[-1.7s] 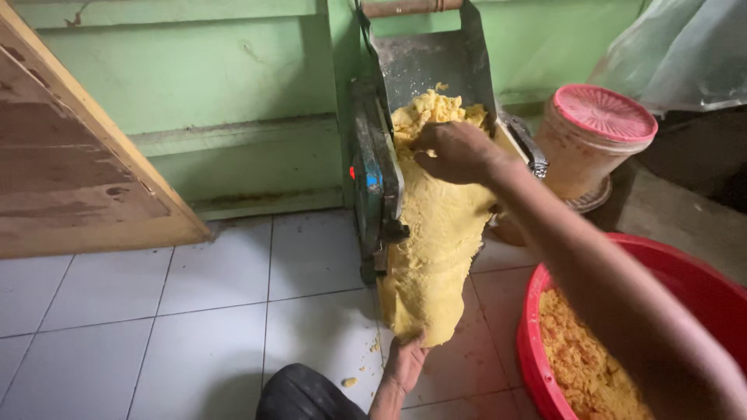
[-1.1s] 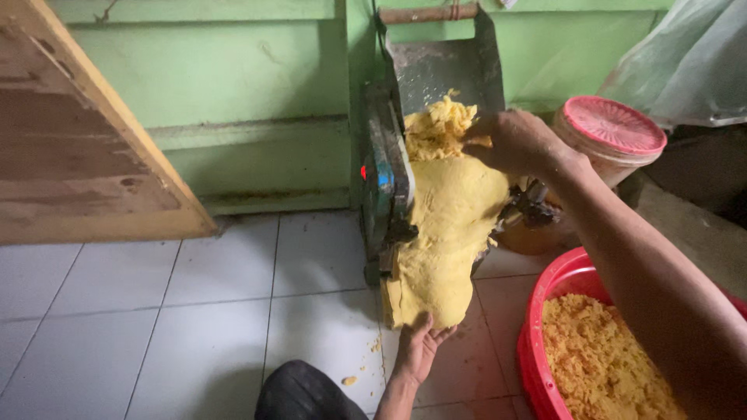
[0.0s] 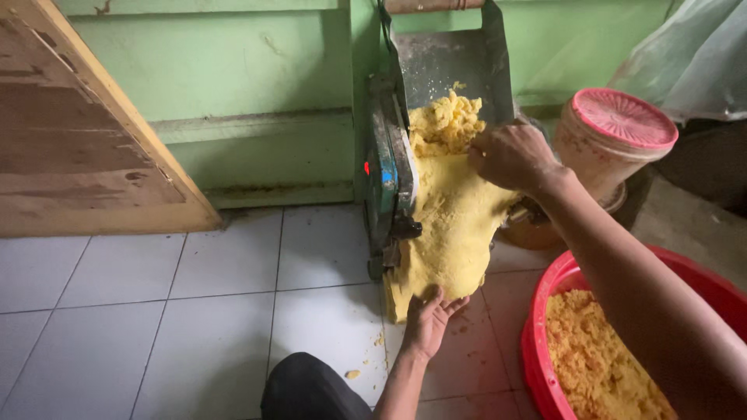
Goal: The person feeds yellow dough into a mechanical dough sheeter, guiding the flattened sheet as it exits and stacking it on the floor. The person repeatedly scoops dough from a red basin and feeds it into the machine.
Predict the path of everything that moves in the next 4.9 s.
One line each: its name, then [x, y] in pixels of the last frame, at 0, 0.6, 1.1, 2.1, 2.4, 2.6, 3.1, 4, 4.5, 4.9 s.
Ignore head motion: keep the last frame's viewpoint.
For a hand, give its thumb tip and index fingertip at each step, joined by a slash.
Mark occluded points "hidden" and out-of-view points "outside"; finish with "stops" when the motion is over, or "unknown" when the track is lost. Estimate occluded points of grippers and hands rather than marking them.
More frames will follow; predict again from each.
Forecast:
yellow dough sheet: [453, 224] [456, 232] [453, 235] [436, 290] [436, 290] [436, 290] [436, 290] [431, 307] [445, 285] [443, 258]
black adjustment knob: [407, 229] [407, 229] [407, 229] [407, 229] [407, 229] [407, 229] [394, 254] [398, 252] [404, 252] [408, 252]
left hand: [442, 289]/[444, 283] [439, 287]/[441, 268] [441, 279]/[444, 265] [409, 385]/[405, 367] [401, 375]/[400, 360] [397, 370]/[393, 357] [381, 248]/[408, 242] [406, 246]/[383, 235] [414, 260]/[390, 235] [420, 248]/[400, 236]
right hand: [479, 150]/[485, 157] [452, 157]/[460, 167] [472, 173]/[480, 177] [482, 183]/[477, 172] [495, 324]/[492, 324] [471, 343]/[469, 340] [450, 311]/[452, 302] [425, 273]/[425, 263] [464, 226]/[453, 215] [443, 180]/[435, 171]

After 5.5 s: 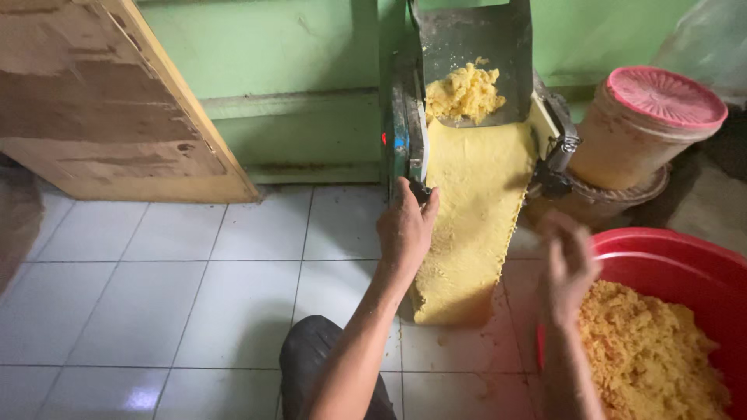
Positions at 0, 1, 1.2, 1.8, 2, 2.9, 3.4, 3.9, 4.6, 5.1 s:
left hand: [437, 192]/[409, 186] [433, 193]/[405, 184] [434, 192]/[409, 185] [451, 131]/[441, 128] [461, 126]/[443, 125] [472, 137]/[463, 110] [355, 197]/[350, 178] [437, 290]/[420, 263] [445, 326]/[435, 280] [443, 304]/[439, 288]
right hand: [552, 226]/[547, 216] [467, 280]/[461, 276] [465, 283]/[461, 283] [463, 302]/[457, 295] [456, 313]/[457, 301] [461, 292]/[474, 286] [449, 304]/[481, 280] [457, 285]/[472, 270] [464, 299]/[490, 282] [428, 254]/[462, 224]

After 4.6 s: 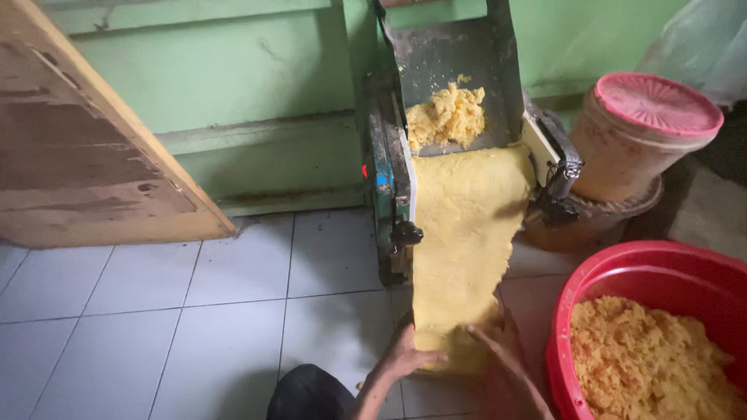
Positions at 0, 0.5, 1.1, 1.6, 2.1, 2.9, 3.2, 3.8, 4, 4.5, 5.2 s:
yellow dough sheet: [461, 251] [464, 236] [476, 236] [469, 238] [470, 241] [458, 254] [468, 255] [469, 263] [483, 269] [473, 261] [473, 260]
left hand: [445, 357]/[430, 307] [441, 334]/[434, 316] [444, 320]/[438, 310] [437, 302]/[426, 282] [433, 330]/[416, 311] [437, 359]/[418, 315] [436, 351]/[420, 315] [446, 363]/[438, 336] [459, 383]/[449, 358] [451, 401]/[441, 355] [425, 351]/[409, 341]
right hand: [463, 325]/[487, 303] [420, 290]/[455, 255] [398, 219]/[418, 232] [422, 214]/[409, 227] [427, 214]/[393, 231] [510, 345]/[500, 348] [479, 321]/[472, 320] [471, 349]/[463, 353] [482, 368]/[475, 372] [475, 352]/[470, 351] [491, 345]/[490, 344]

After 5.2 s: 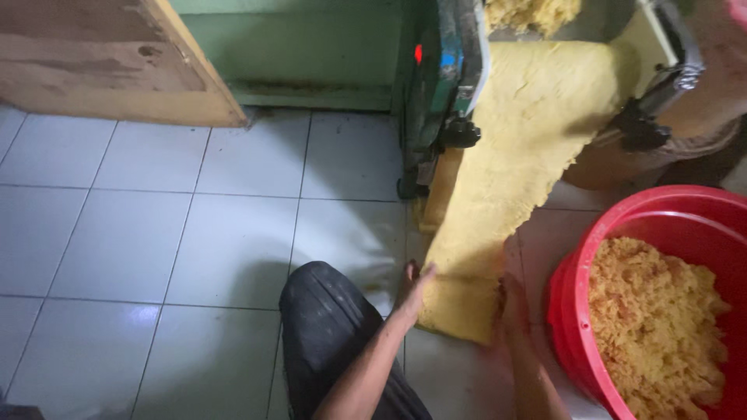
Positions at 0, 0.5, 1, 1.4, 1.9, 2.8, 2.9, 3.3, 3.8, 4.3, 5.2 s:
yellow dough sheet: [502, 181] [501, 193] [459, 192] [472, 191] [488, 186] [489, 189] [485, 194] [492, 187] [494, 175] [492, 168] [488, 171]
left hand: [435, 262]/[418, 252] [440, 232]/[454, 233] [416, 266]/[428, 271] [418, 269]/[428, 263] [468, 282]/[474, 275] [471, 285]/[474, 271] [458, 274]/[459, 261] [450, 296]/[451, 277] [448, 296]/[450, 280] [444, 284]/[424, 249] [441, 263]/[430, 243]
right hand: [502, 266]/[499, 264] [499, 234]/[496, 233] [502, 254]/[499, 254] [488, 266]/[482, 267] [497, 266]/[475, 267] [501, 266]/[463, 267] [496, 275]/[462, 276] [482, 281]/[462, 277] [478, 284]/[473, 273] [473, 282]/[479, 258] [468, 279]/[472, 265]

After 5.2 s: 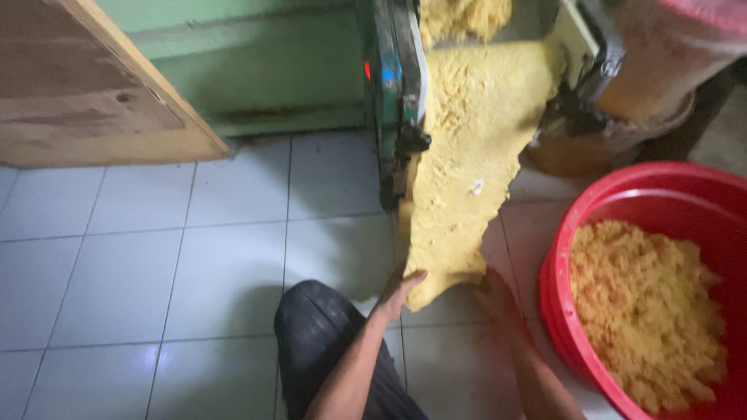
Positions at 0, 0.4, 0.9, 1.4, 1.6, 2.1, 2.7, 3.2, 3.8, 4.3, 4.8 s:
yellow dough sheet: [465, 173] [464, 165] [468, 161] [463, 151] [464, 146] [464, 154] [466, 160] [460, 173] [488, 204] stops
left hand: [430, 266]/[418, 248] [434, 277]/[430, 256] [427, 253]/[427, 243] [389, 231]/[393, 231] [398, 221]/[408, 226] [391, 231]/[411, 239] [432, 259]/[400, 239] [415, 253]/[392, 233] [414, 161]/[409, 151] [433, 121]/[406, 119] [437, 126]/[400, 115]
right hand: [460, 279]/[462, 265] [470, 260]/[466, 255] [479, 242]/[473, 247] [484, 233]/[476, 234] [486, 220]/[473, 223] [495, 227]/[471, 229] [453, 254]/[454, 240] [465, 244]/[475, 227] [481, 182]/[482, 172] [481, 162]/[481, 159] [494, 134]/[482, 128]

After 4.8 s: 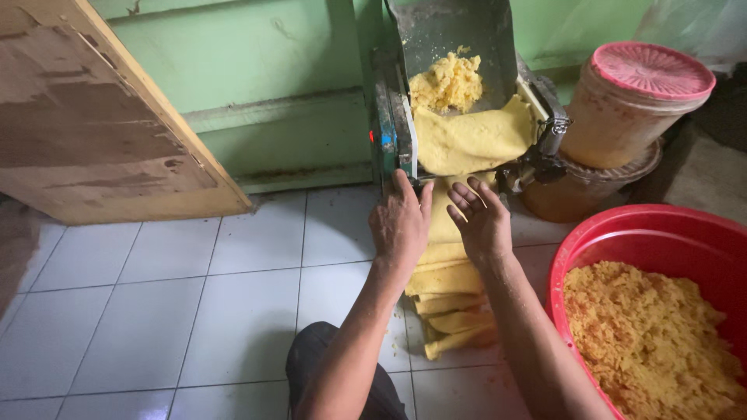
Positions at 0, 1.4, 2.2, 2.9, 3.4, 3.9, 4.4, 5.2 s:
yellow dough sheet: [446, 239] [446, 239] [472, 272] [451, 272] [435, 282] [435, 279] [434, 288] [478, 194]
black adjustment knob: [414, 187] [412, 190] [397, 194] [413, 196] stops
left hand: [432, 183]/[401, 175] [425, 190]/[395, 168] [415, 188]/[403, 189] [404, 183]/[407, 199] [419, 230]/[428, 215] [430, 364]/[444, 324] [447, 352]/[458, 317] [457, 73]/[460, 62]
right hand: [483, 188]/[474, 183] [480, 278]/[476, 276] [466, 278]/[477, 268] [462, 317]/[462, 295] [466, 313]/[461, 306] [454, 389]/[451, 355] [459, 357]/[459, 342] [518, 60]/[510, 48]

